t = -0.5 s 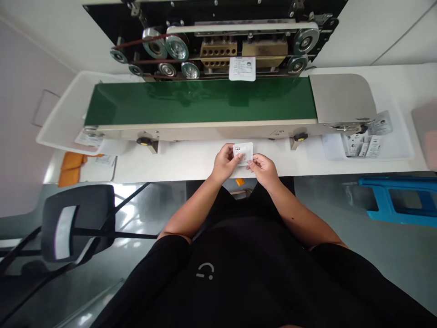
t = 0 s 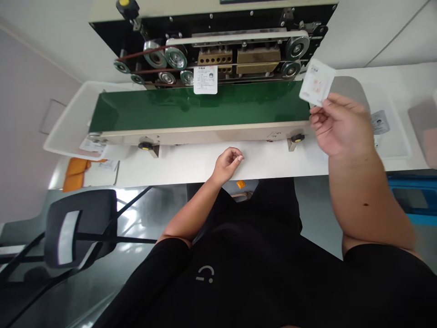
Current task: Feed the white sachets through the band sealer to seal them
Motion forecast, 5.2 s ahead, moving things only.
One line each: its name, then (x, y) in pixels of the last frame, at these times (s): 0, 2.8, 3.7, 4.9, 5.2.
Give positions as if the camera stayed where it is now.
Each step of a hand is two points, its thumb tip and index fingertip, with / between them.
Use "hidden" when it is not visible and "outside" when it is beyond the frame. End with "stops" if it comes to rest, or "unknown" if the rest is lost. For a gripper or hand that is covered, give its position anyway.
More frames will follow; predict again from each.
single white sachet: (317, 82) (144, 79) (144, 79) hidden hidden
stack of white sachets: hidden (401, 109) (252, 158) (248, 158) (245, 154)
left hand: (241, 157)/(240, 156) (244, 158)/(242, 160) (250, 166)/(246, 149) (247, 165)/(249, 152) (246, 161)/(239, 146)
right hand: (316, 102)/(317, 100) (401, 109)/(426, 95) (254, 160)/(254, 152) (246, 165)/(247, 145) (257, 154)/(250, 148)

